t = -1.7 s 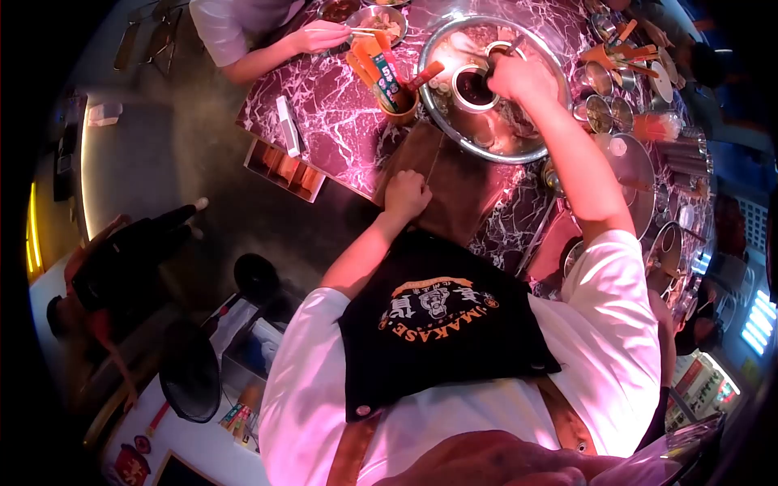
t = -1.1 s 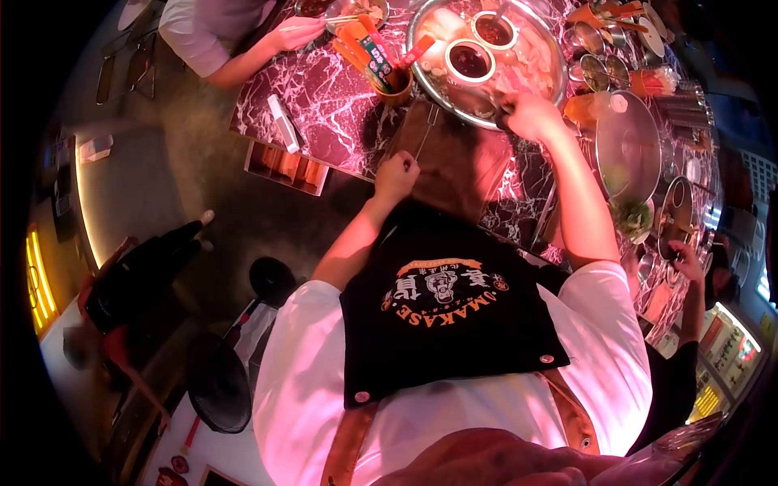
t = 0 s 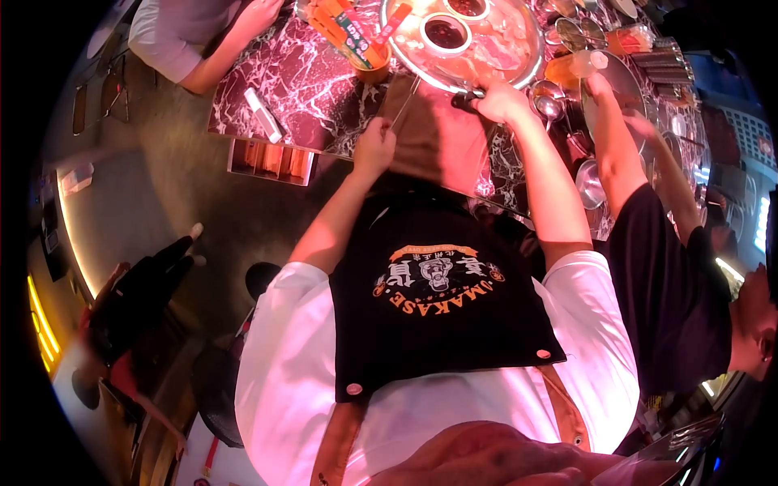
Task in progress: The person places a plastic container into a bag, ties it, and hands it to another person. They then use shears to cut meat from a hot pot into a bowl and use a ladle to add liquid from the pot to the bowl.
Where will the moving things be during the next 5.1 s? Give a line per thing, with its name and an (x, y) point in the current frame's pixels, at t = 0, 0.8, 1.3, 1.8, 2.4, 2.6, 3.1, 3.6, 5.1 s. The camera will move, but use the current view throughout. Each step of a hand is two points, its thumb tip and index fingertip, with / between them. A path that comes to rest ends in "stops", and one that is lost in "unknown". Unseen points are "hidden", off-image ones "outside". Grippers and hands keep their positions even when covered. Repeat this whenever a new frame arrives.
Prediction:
black-handled kitchen shears: (466, 97) (521, 134) (496, 115) (479, 101) (508, 70) (503, 86) outside (513, 3) hidden
thin metal meat fork: (404, 103) (414, 92) (420, 86) (422, 94) (419, 112) (419, 112) (423, 111) (421, 112) hidden
left hand: (391, 129)/(389, 126) (417, 83)/(413, 79) (411, 93)/(414, 94) (407, 100)/(406, 99) (401, 134)/(402, 133) (400, 134)/(401, 132) (403, 127)/(404, 125) (402, 129)/(400, 124) (285, 339)/(294, 340)
right hand: (475, 103)/(479, 86) (525, 164)/(530, 143) (501, 135)/(506, 118) (483, 115)/(488, 110) (511, 84)/(516, 82) (501, 83)/(502, 96) (508, 11)/(513, 0) (518, 13)/(518, 7) (446, 147)/(447, 142)

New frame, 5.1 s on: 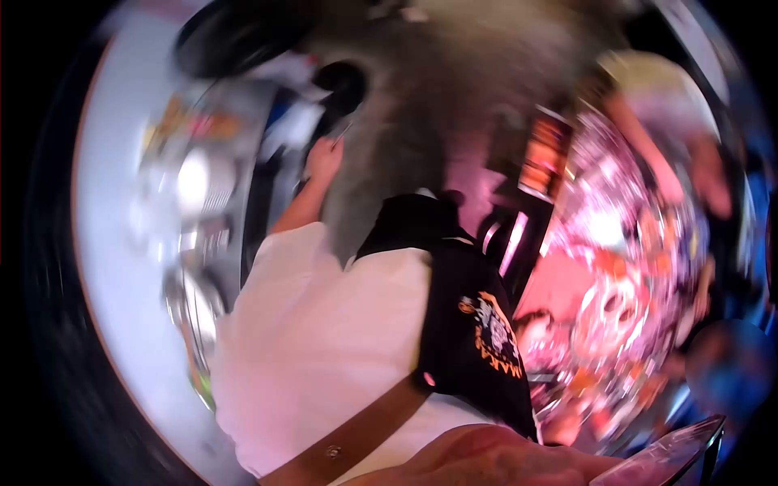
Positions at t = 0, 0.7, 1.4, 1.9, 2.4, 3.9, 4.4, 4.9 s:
black-handled kitchen shears: hidden (544, 319) (555, 339) (579, 344) (579, 369) (590, 353) (590, 353) (591, 364)
thin metal meat fork: hidden hidden (563, 293) (587, 302) (610, 342) (602, 325) (599, 329) (603, 331)
left hand: (343, 137)/(334, 147) (200, 253)/(193, 254) (558, 293)/(563, 292) (586, 296)/(589, 296) (614, 335)/(612, 335) (600, 319)/(598, 320) (596, 324)/(595, 325) (601, 327)/(599, 329)
right hand: (544, 313)/(547, 312) (548, 315)/(548, 315) (547, 340)/(554, 344) (583, 342)/(579, 341) (565, 373)/(572, 373) (580, 358)/(587, 359) (582, 352)/(586, 359) (577, 371)/(584, 375)

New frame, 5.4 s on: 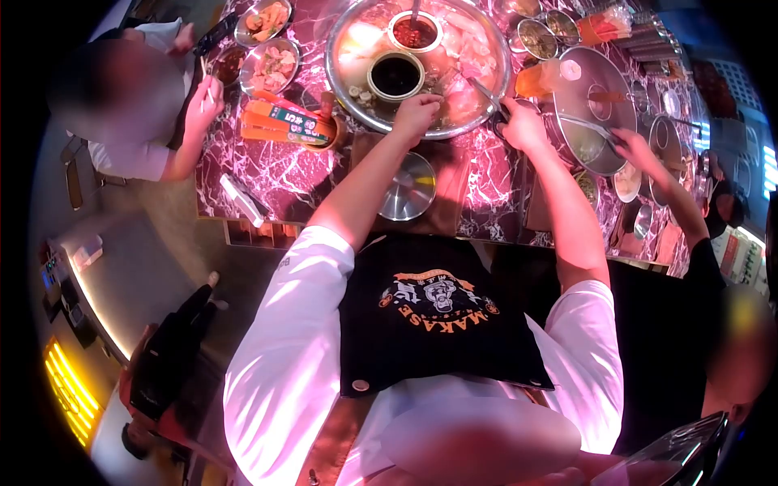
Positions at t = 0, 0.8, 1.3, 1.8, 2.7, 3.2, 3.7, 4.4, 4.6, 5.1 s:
black-handled kitchen shears: (492, 100) (504, 161) (435, 219) (441, 228) (427, 222) (436, 220) (439, 229) (448, 233) (422, 221) (492, 135)
thin metal meat fork: (447, 94) (436, 103) (369, 209) (361, 207) (373, 219) (372, 215) (374, 206) (365, 208) (369, 212) (358, 184)
left hand: (440, 104)/(444, 100) (423, 115)/(429, 109) (342, 226)/(353, 215) (342, 219)/(347, 211) (354, 234)/(362, 224) (355, 228)/(361, 222) (353, 219)/(359, 212) (346, 213)/(351, 207) (351, 216)/(356, 212) (335, 203)/(339, 193)
right hand: (501, 126)/(503, 101) (503, 184)/(511, 161) (444, 252)/(450, 223) (450, 259)/(452, 230) (437, 254)/(448, 216) (451, 247)/(452, 219) (450, 265)/(460, 233) (468, 276)/(468, 245) (455, 250)/(447, 225) (500, 165)/(512, 146)

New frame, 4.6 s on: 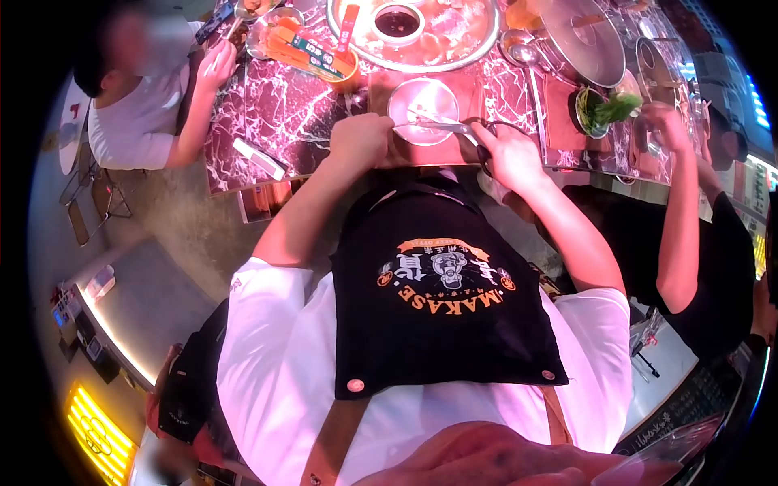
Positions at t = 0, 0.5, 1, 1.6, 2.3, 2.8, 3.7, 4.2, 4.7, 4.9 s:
black-handled kitchen shears: (455, 128) (499, 50) (499, 36) (496, 35) (508, 28) (505, 24) (487, 52) (484, 54) (511, 79) (472, 111)
thin metal meat fork: (400, 125) (384, 102) (408, 75) (433, 48) (458, 24) (459, 10) (434, 47) (438, 49) (418, 69) (410, 102)
left hand: (382, 131)/(386, 130) (363, 122)/(365, 116) (401, 82)/(401, 81) (433, 55)/(433, 56) (458, 30)/(461, 30) (451, 20)/(452, 19) (425, 54)/(428, 56) (428, 53)/(431, 53) (408, 76)/(415, 75) (402, 118)/(395, 119)
right hand: (493, 152)/(480, 126) (513, 73)/(518, 59) (526, 52)/(513, 39) (524, 41)/(515, 38) (522, 49)/(524, 30) (520, 39)/(515, 25) (503, 72)/(500, 53) (500, 69)/(493, 47) (526, 111)/(524, 78) (494, 144)/(494, 109)

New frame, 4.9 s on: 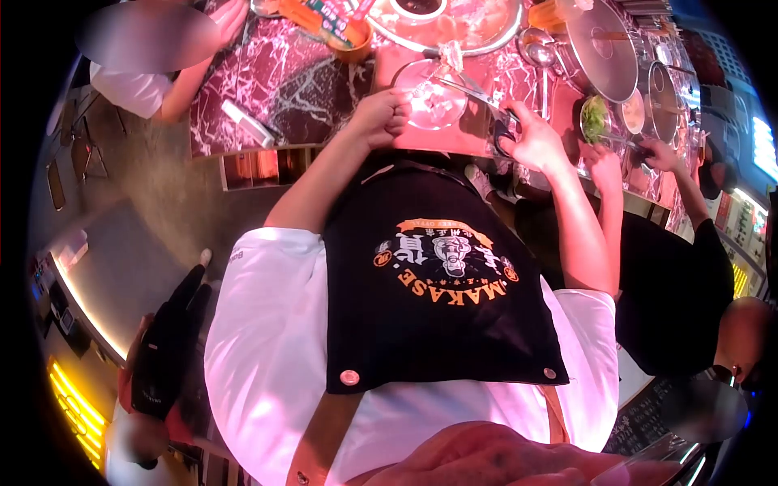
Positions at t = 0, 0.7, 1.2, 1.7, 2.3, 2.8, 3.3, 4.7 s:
black-handled kitchen shears: (485, 103) (458, 123) (468, 118) (463, 117) (481, 120) (457, 118) (460, 122) (452, 121)
thin metal meat fork: (422, 84) (413, 113) (415, 115) (416, 116) (406, 113) (412, 119) stops
left hand: (411, 98)/(404, 99) (403, 123)/(410, 120) (410, 127)/(416, 127) (407, 128)/(415, 127) (399, 123)/(406, 125) (405, 129)/(409, 131) (403, 127)/(404, 126) (406, 130)/(411, 132)
right hand: (503, 141)/(507, 106) (474, 153)/(474, 125) (488, 148)/(485, 120) (486, 148)/(483, 121) (503, 162)/(507, 126) (466, 155)/(478, 121) (479, 157)/(480, 127) (462, 157)/(474, 129)

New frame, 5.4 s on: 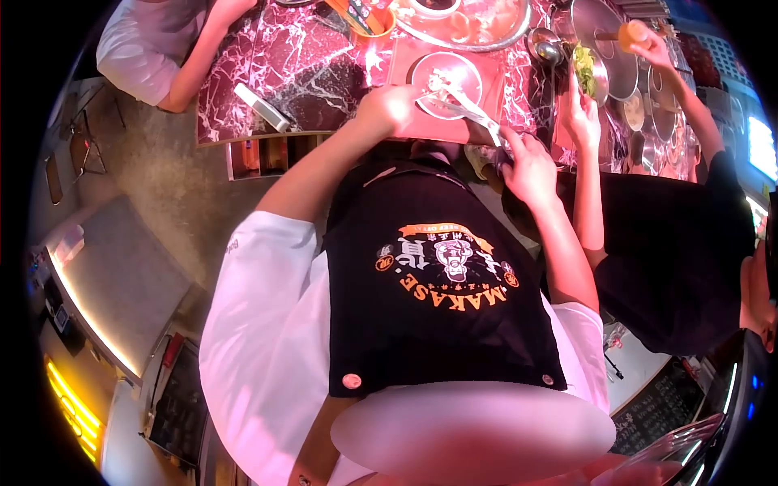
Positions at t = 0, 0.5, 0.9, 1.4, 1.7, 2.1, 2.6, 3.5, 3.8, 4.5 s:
black-handled kitchen shears: (484, 120) (506, 101) (488, 89) stops
thin metal meat fork: (428, 92) (408, 63) hidden hidden hidden hidden hidden hidden hidden (429, 59)
small stainless steel bowl: (445, 85) (445, 85) (447, 84) (446, 82) (439, 57) (438, 54) (447, 28) (469, 71) (494, 60) hidden
long steel ladle: (552, 78) (552, 78) (556, 71) (521, 49) (454, 10) (460, 8) (497, 21) (555, 73) stops
left hand: (408, 102)/(411, 100) (398, 80)/(398, 73) (409, 95)/(410, 83) (419, 84)/(420, 74) (414, 66)/(415, 56) (416, 61)/(413, 49) (428, 37)/(431, 33) (442, 70)/(449, 64) (473, 62)/(478, 58) (467, 77)/(465, 69)
right hand: (512, 164)/(506, 130) (506, 136)/(518, 115) (534, 100)/(545, 89) (520, 65)/(519, 55) (458, 14)/(459, 18) (467, 13)/(468, 17) (520, 42)/(505, 36) (566, 92)/(578, 81) (517, 87)/(514, 92) unknown

